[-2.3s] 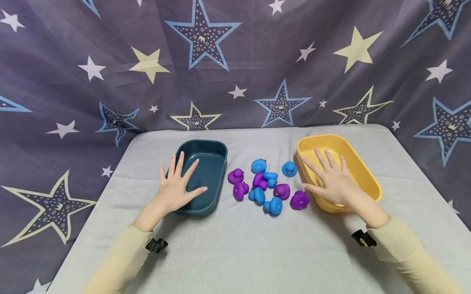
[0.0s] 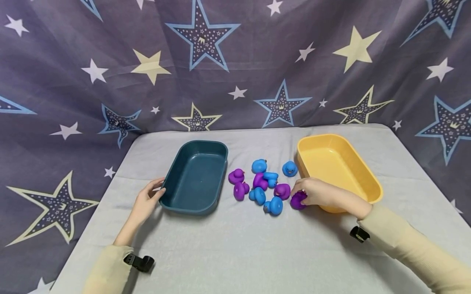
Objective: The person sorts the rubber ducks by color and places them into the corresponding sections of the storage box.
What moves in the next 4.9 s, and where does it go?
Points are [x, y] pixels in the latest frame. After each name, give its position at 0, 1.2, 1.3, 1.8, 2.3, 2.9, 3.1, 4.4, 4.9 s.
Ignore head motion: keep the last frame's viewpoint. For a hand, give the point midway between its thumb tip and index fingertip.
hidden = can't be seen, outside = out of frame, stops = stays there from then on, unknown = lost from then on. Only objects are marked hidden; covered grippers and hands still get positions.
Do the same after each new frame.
purple rubber duck: [298, 200] [297, 196] [296, 196] [290, 188] [277, 182] [257, 174] [253, 173] [217, 171] [212, 170]
right hand: [290, 200] [289, 195] [288, 194] [283, 186] [270, 181] [252, 172] [247, 172] [212, 168] [208, 166]

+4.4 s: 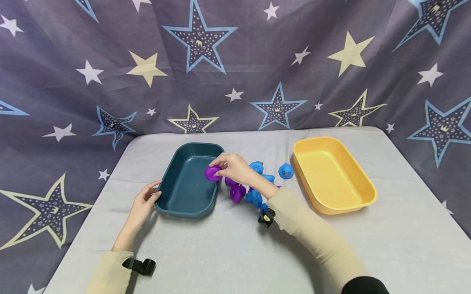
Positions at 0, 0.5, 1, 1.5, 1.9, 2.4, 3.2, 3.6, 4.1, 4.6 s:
purple rubber duck: [213, 173] [209, 172] [203, 176] stops
right hand: [209, 170] [204, 168] [213, 167] [231, 167] [244, 170] [258, 175] [268, 185] [269, 190] stops

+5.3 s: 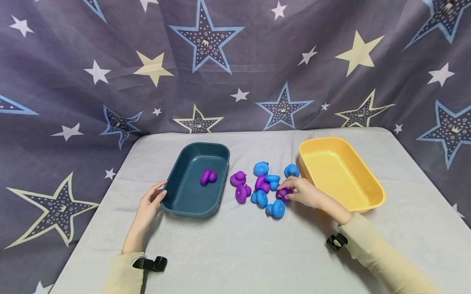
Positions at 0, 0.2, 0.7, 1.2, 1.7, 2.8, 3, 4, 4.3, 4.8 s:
purple rubber duck: [284, 194] [284, 194] [284, 192] [281, 190] [277, 188] [252, 177] [246, 177] [218, 180] [212, 183] [210, 184]
right hand: [276, 192] [276, 191] [276, 189] [273, 187] [270, 184] [244, 175] [238, 174] [211, 177] [205, 179] [202, 181]

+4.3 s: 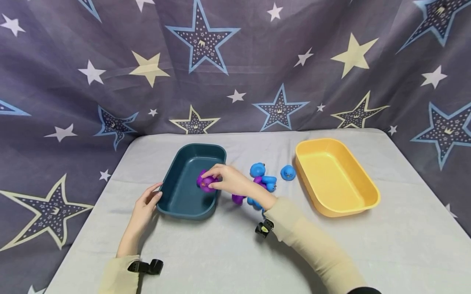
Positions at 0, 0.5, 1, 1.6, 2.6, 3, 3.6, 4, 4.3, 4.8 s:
purple rubber duck: [208, 184] [206, 185] [195, 190] stops
right hand: [201, 181] [198, 182] [202, 178] [222, 170] [244, 176] [249, 179] [249, 180] stops

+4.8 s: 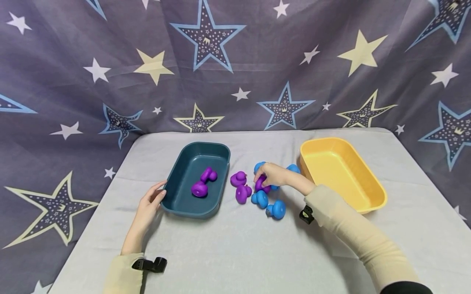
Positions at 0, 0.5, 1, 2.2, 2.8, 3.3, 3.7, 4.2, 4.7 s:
purple rubber duck: [263, 184] [263, 183] [262, 182] [257, 174] [244, 166] [229, 158] [223, 157] stops
right hand: [254, 183] [254, 183] [254, 181] [250, 173] [238, 164] [225, 155] [219, 154] stops

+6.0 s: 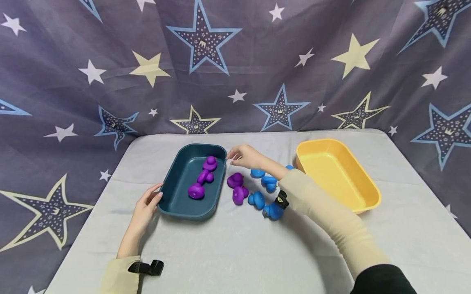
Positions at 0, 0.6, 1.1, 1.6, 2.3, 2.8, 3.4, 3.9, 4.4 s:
right hand: [225, 161] [231, 172] [234, 175] [233, 176] [230, 178] [229, 179] [229, 177] [228, 175] [231, 171]

